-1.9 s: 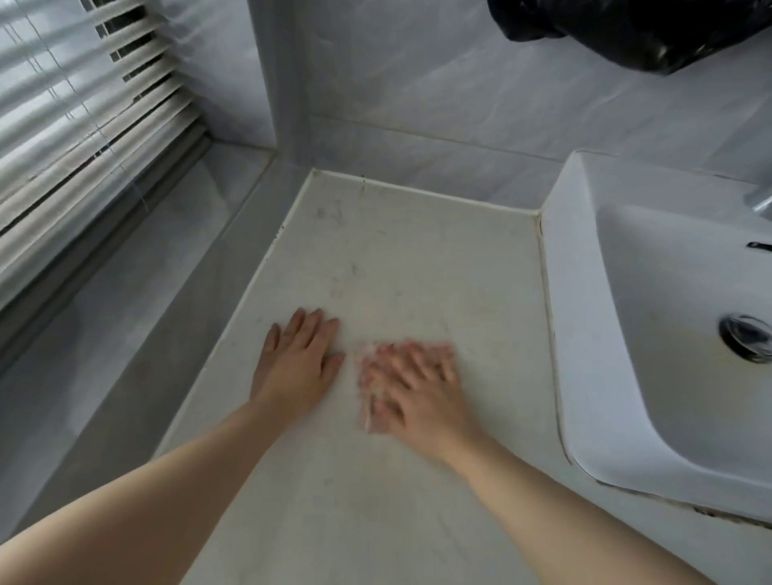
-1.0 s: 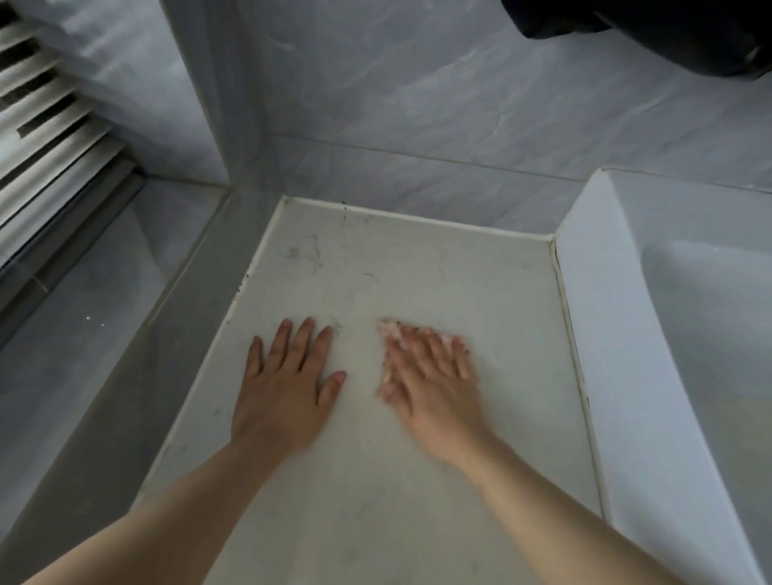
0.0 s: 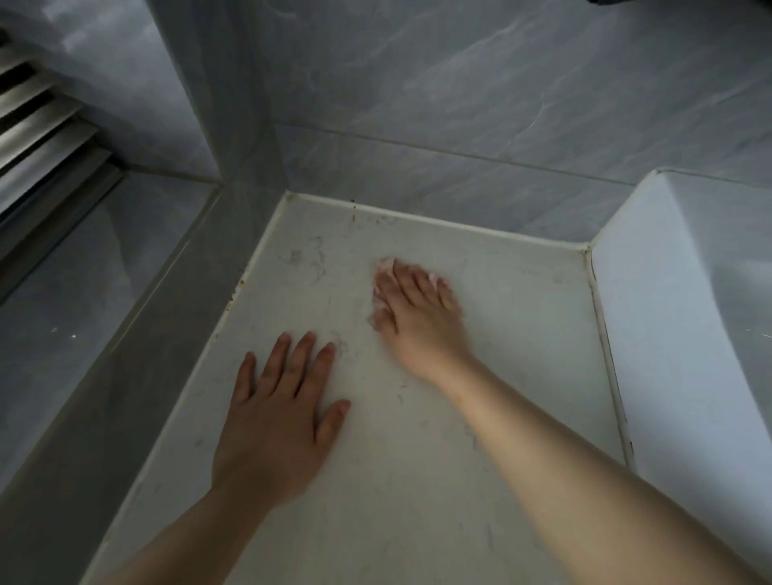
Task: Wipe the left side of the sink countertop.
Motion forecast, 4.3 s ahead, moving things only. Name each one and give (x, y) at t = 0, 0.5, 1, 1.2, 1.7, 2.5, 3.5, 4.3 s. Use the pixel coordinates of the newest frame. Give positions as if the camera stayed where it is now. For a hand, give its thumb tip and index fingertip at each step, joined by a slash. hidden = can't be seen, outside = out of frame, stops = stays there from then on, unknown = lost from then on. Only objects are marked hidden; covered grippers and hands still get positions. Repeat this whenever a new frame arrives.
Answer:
pink patterned rag: (410, 289) (378, 317) (350, 257) (351, 218) (336, 244) (397, 271) (250, 366) (322, 359)
left hand: (339, 389)/(317, 350) (320, 396)/(309, 359) (288, 391)/(276, 350) (286, 399)/(276, 348) (282, 395)/(264, 341) (266, 383)/(252, 343) (196, 475)/(200, 430) (252, 464)/(234, 424)
right hand: (397, 304)/(404, 266) (343, 345)/(335, 304) (324, 260)/(325, 225) (325, 226)/(328, 200) (305, 251)/(312, 219) (358, 287)/(364, 252) (224, 385)/(214, 341) (275, 391)/(282, 341)

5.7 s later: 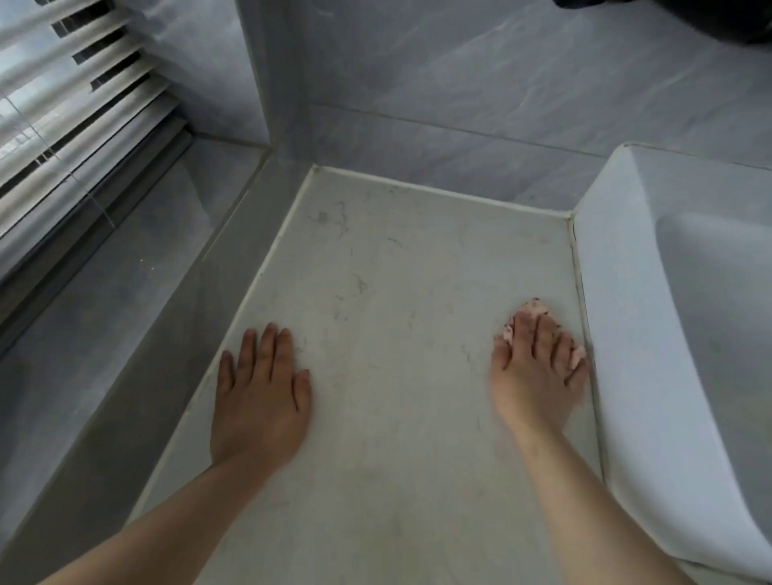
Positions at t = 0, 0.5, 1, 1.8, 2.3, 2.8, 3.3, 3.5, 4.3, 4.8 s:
pink patterned rag: (540, 338) (533, 347) (554, 402) (383, 434) (356, 427) (288, 426) (407, 431) (563, 446) (560, 563) outside
left hand: (303, 369)/(280, 333) (301, 366)/(282, 321) (296, 402)/(287, 354) (257, 457)/(250, 424) (218, 512)/(218, 464) (199, 530)/(200, 482) (230, 536)/(220, 477) (288, 551)/(279, 488) outside/(285, 509) outside/(296, 521)
right hand: (507, 337)/(525, 313) (477, 350)/(496, 329) (513, 419)/(533, 383) (357, 468)/(355, 426) (328, 444)/(329, 400) (262, 471)/(260, 426) (396, 464)/(397, 419) (513, 463)/(531, 421) outside/(542, 533) outside/(466, 579)

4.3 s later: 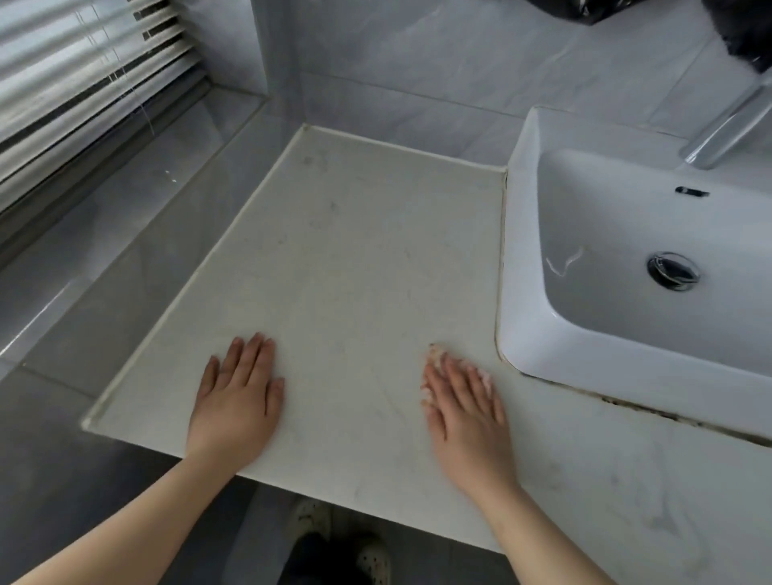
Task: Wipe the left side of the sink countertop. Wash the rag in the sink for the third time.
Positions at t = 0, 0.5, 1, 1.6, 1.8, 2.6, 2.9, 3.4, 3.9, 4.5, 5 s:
pink patterned rag: (455, 378) (404, 395) (299, 387) (300, 354) (227, 321) (399, 430) (402, 424) (533, 430) (486, 407) (522, 459) (627, 478)
left hand: (277, 376)/(264, 332) (278, 386)/(270, 335) (207, 401)/(204, 361) (152, 419)/(160, 399) (144, 429)/(150, 410) (305, 424)/(291, 390) (349, 421)/(323, 391) (413, 430)/(388, 389) (419, 434)/(400, 395) (461, 452)/(451, 414) (577, 483)/(553, 441)
right hand: (441, 391)/(448, 367) (377, 424)/(389, 388) (277, 420)/(296, 383) (261, 366)/(282, 331) (183, 344)/(195, 307) (382, 451)/(394, 415) (369, 452)/(379, 412) (482, 445)/(490, 408) (454, 423)/(465, 392) (498, 483)/(498, 438) (630, 508)/(616, 461)

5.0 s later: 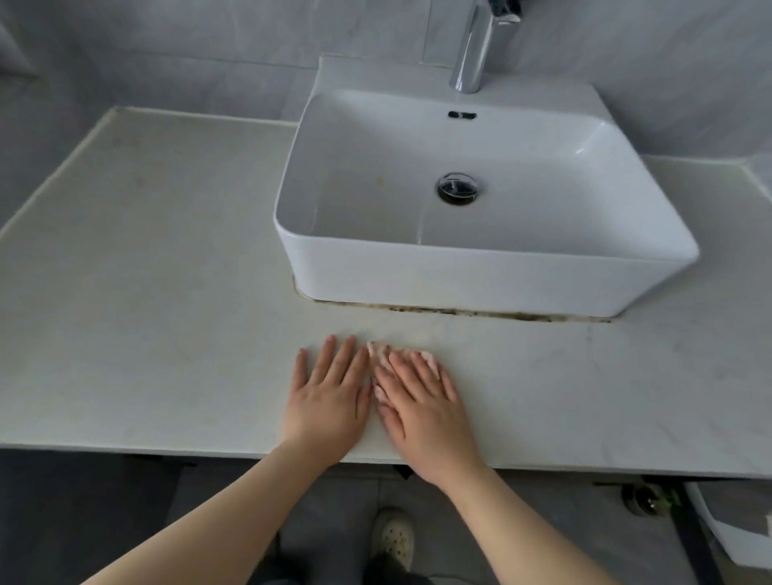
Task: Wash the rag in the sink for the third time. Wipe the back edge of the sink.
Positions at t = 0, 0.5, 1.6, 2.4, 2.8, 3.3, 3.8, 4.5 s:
pink patterned rag: (401, 369) (454, 284) hidden (355, 130) (363, 66) (401, 88) (404, 88) (391, 88)
left hand: (360, 384)/(352, 355) (423, 249)/(426, 242) (419, 159)/(424, 157) (326, 108)/(327, 92) (302, 43)/(312, 44) (335, 82)/(321, 62) (331, 88)/(317, 72) (328, 97)/(322, 87)
right hand: (398, 392)/(397, 358) (432, 283)/(447, 275) (428, 141)/(416, 165) (354, 79)/(359, 123) (368, 12)/(362, 19) (370, 64)/(372, 57) (363, 63)/(375, 59) (366, 69)/(366, 56)

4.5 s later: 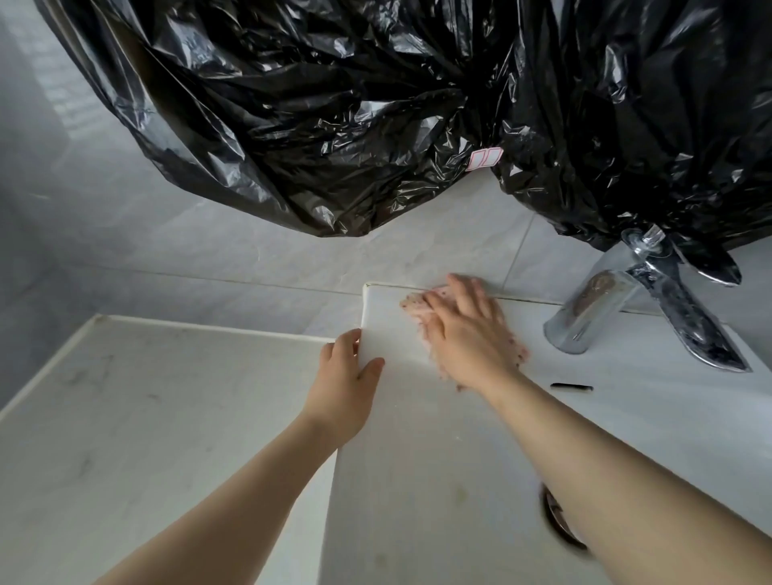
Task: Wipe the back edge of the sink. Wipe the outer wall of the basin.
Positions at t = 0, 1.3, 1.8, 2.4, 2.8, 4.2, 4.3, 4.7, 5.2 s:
pink patterned rag: (462, 334) (502, 335) (416, 328) (341, 400) (336, 510) outside outside outside outside
left hand: (377, 356)/(367, 331) (350, 374)/(363, 359) (348, 386)/(378, 390) (326, 504)/(362, 488) (257, 517)/(281, 498) outside outside outside outside
right hand: (430, 312)/(427, 287) (466, 319)/(475, 295) (388, 306)/(379, 282) (313, 444)/(312, 431) (302, 549)/(302, 499) outside outside outside outside

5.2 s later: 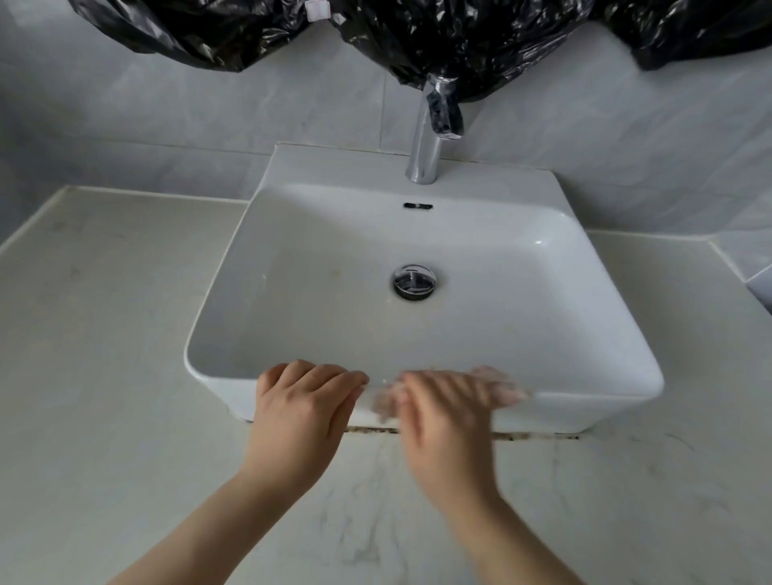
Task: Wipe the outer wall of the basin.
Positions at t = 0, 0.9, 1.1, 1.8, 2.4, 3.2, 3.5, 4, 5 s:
pink patterned rag: (452, 393) (594, 399) (629, 385) (615, 345) (605, 329) (592, 297) (603, 327) (574, 253) (540, 192)
left hand: (354, 382)/(360, 384) (460, 382)/(447, 399) (476, 382)/(458, 401) (618, 393)/(605, 398) (616, 397)/(608, 393) (617, 395)/(608, 391) (612, 393)/(612, 393) (514, 228)/(505, 186) (495, 230)/(488, 177)
right hand: (409, 386)/(406, 391) (588, 380)/(572, 394) (635, 376)/(624, 364) (622, 328)/(610, 328) (610, 311)/(597, 316) (597, 280)/(584, 284) (603, 294)/(587, 296) (583, 247)/(568, 239) (518, 192)/(516, 178)

